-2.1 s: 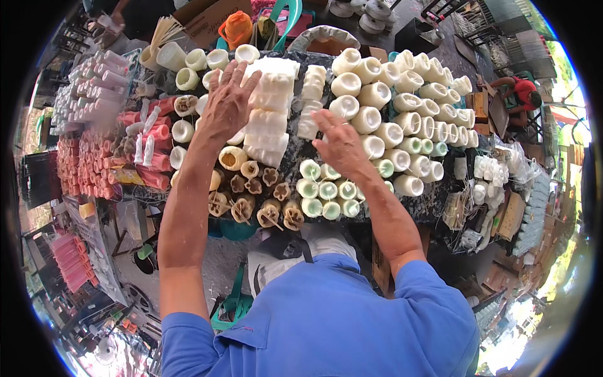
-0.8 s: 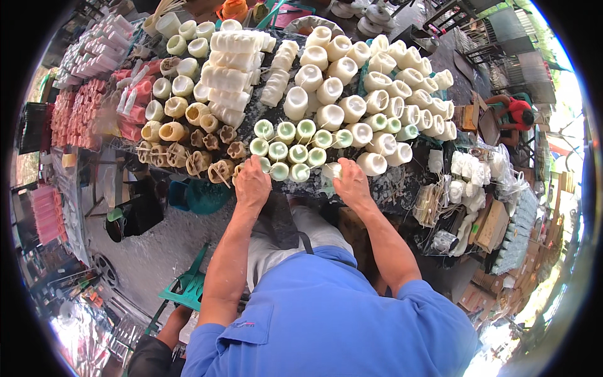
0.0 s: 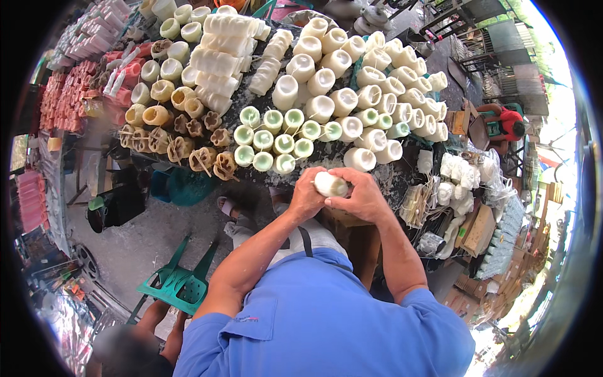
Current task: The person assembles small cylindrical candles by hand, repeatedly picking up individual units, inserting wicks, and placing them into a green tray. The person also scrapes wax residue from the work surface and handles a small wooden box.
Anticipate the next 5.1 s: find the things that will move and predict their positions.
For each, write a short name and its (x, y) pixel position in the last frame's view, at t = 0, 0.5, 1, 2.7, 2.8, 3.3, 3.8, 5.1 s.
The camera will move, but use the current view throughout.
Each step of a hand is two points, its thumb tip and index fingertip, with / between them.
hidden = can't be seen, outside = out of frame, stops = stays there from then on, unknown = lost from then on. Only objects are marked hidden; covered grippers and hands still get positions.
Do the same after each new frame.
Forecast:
pale green candle mold: (330, 185) (304, 200) (332, 215) (289, 230) (290, 231) (289, 224) (266, 233) (283, 228)
pale green candle mold: (331, 131) (327, 138) (337, 179) (283, 198) (284, 198) (283, 193) (256, 206) (274, 198)
pale green candle mold: (302, 148) (302, 148) (302, 148) (313, 162) (314, 162) (308, 167) hidden (332, 173)
pale green candle mold: (284, 164) (284, 164) (284, 164) (284, 164) (284, 164) (284, 164) (281, 165) (329, 157)
left hand: (333, 193)/(325, 168) (312, 212)/(306, 188) (327, 229)/(335, 200) (294, 245)/(295, 218) (294, 245)/(295, 218) (291, 240)/(293, 213) (275, 249)/(270, 223) (289, 239)/(287, 213)
right hand: (332, 193)/(334, 170) (325, 152)/(332, 139) (340, 188)/(342, 167) (311, 170)/(314, 157) (311, 171)/(316, 159) (302, 177)/(308, 158) (290, 180)/(284, 158) (333, 170)/(342, 150)

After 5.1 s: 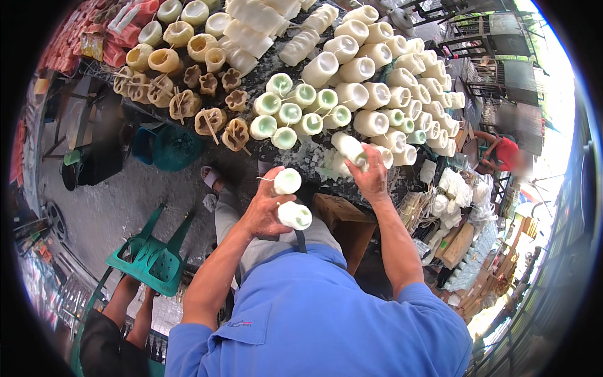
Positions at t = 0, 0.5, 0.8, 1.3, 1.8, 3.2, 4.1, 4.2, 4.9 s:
pale green candle mold: (294, 216) (309, 191) (307, 192) (305, 188) (314, 206) (346, 186) (345, 187) (345, 188) (330, 206)
pale green candle mold: (286, 181) (304, 159) (300, 166) (309, 157) (303, 160) stops
pale green candle mold: (350, 148) (341, 142) (341, 142) (341, 142) (341, 142) (341, 142) (342, 140) (347, 136) (350, 131)
left hand: (291, 227)/(294, 199) (300, 197)/(309, 170) (298, 202)/(307, 174) (298, 200)/(307, 171) (305, 217)/(314, 193) (334, 195)/(350, 169) (335, 195)/(347, 175) (334, 195)/(346, 177) (325, 212)/(333, 193)
right hand: (348, 162)/(364, 144) (347, 174)/(356, 135) (346, 174)/(358, 151) (340, 173)/(356, 155) (342, 170)/(358, 151) (349, 163)/(346, 158) (351, 149)/(349, 153) (357, 143)/(355, 146) (343, 168)/(340, 162)

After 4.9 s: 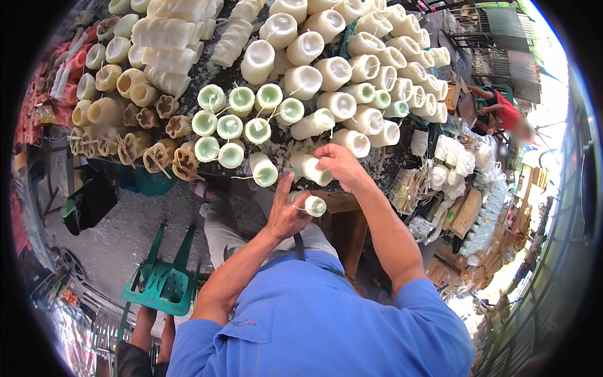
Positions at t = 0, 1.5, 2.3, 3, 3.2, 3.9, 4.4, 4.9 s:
pale green candle mold: (311, 205) (315, 196) (261, 233) (227, 245) (223, 247) (203, 254) (214, 250) (208, 252)
pale green candle mold: (263, 170) (263, 170) (246, 197) (202, 221) (197, 223) (178, 231) (188, 229) (183, 228)
pale green candle mold: (311, 168) hidden (322, 158) stops
pale green candle mold: (231, 155) (231, 155) (231, 155) (233, 157) (226, 157) hidden hidden (274, 200)
pale green candle mold: (206, 149) (206, 149) (206, 149) (206, 149) (206, 149) (212, 154) (215, 154) (266, 181)
left hand: (308, 211)/(311, 192) (311, 205)/(310, 184) (267, 257)/(267, 222) (239, 264)/(229, 238) (235, 266)/(225, 239) (215, 273)/(204, 244) (226, 269)/(214, 242) (214, 267)/(207, 239)
right hand: (315, 163)/(313, 154) (303, 155)/(305, 147) (255, 197)/(252, 173) (232, 160)/(237, 141) (218, 162)/(220, 135) (229, 164)/(217, 138) (241, 164)/(229, 140) (295, 197)/(286, 169)

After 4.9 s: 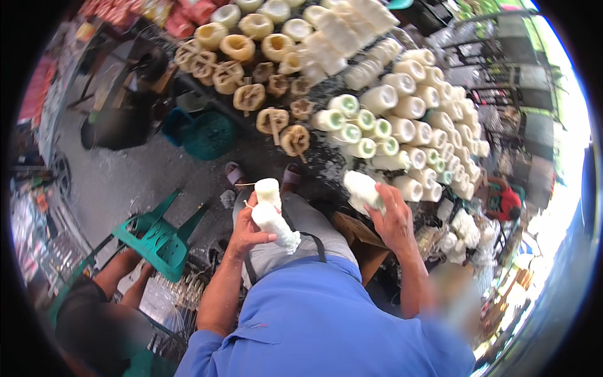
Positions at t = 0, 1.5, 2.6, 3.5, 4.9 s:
pale green candle mold: (380, 128) (380, 128) (380, 128) hidden (371, 137)
left hand: (275, 241)/(276, 214) (214, 159)/(209, 149) (323, 136)/(365, 103) (323, 141)/(360, 109) (338, 144)/(359, 130)
right hand: (369, 209)/(377, 184) (225, 176)/(225, 165) (338, 150)/(367, 131) (348, 160)/(370, 123) (336, 162)/(365, 132)

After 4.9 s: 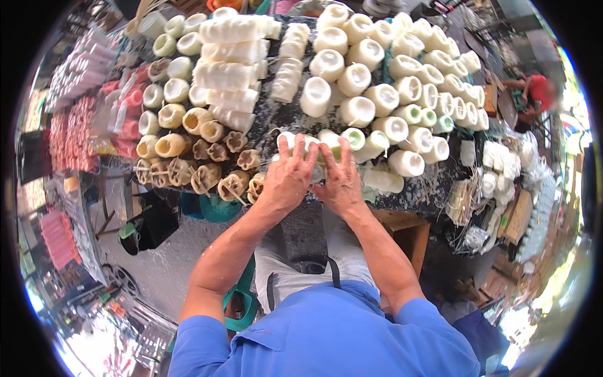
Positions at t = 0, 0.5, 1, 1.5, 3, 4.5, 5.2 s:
pale green candle mold: hidden hidden hidden (326, 152) (331, 230) hidden hidden
pale green candle mold: (329, 141) (325, 128) (326, 129) (330, 123) (345, 201) hidden hidden
pale green candle mold: (309, 144) (304, 133) stops
pale green candle mold: (287, 141) (279, 141) (271, 141) (263, 141) stops
left hand: (300, 169)/(312, 143) (289, 164)/(304, 122) (286, 169)/(297, 116) (299, 195)/(289, 174) (342, 249)/(343, 220) (242, 218)/(229, 215) (330, 210)/(303, 192)
right hand: (312, 183)/(319, 142) (302, 167)/(312, 120) (308, 168)/(313, 122) (316, 161)/(334, 138) (350, 214)/(334, 190) (245, 219)/(239, 209) (324, 167)/(325, 131)

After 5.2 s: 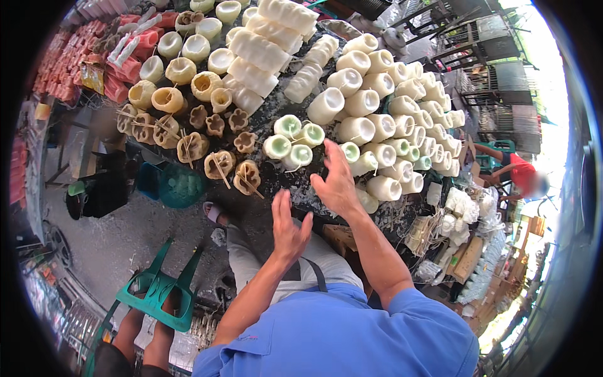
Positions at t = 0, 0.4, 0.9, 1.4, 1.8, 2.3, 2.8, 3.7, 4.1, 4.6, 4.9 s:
pale green candle mold: (299, 156) (299, 157) (300, 173) (301, 160) (302, 158) (300, 158) (299, 160) (299, 179) (303, 180) (311, 180) (312, 179)
pale green candle mold: (277, 146) (277, 146) (277, 146) (277, 146) (277, 146) (277, 146) (277, 146) (285, 145) (290, 149) (287, 163) (288, 161)
pale green candle mold: (311, 135) (307, 140) (311, 156) (307, 144) (309, 144) (310, 146) (311, 148) (312, 158) stops
pale green candle mold: (287, 126) (287, 126) (287, 126) (287, 126) (287, 126) (287, 126) (287, 126) (287, 126) (287, 126) (287, 126) (264, 122)
left hand: (307, 215)/(287, 192) (306, 163)/(281, 151) (303, 174)/(285, 162) (306, 170)/(285, 160) (303, 171)/(292, 165) (292, 168)/(286, 160) (306, 164)/(283, 155) (307, 185)/(292, 167) (309, 185)/(294, 165) (311, 193)/(304, 168) (311, 192)/(304, 168)
right hand: (317, 171)/(328, 138) (314, 152)/(301, 130) (315, 171)/(314, 147) (320, 156)/(305, 133) (319, 163)/(301, 134) (295, 172)/(290, 139) (316, 156)/(300, 143) (307, 165)/(306, 140) (296, 161)/(298, 138) (289, 136)/(291, 126) (269, 140)/(269, 116)

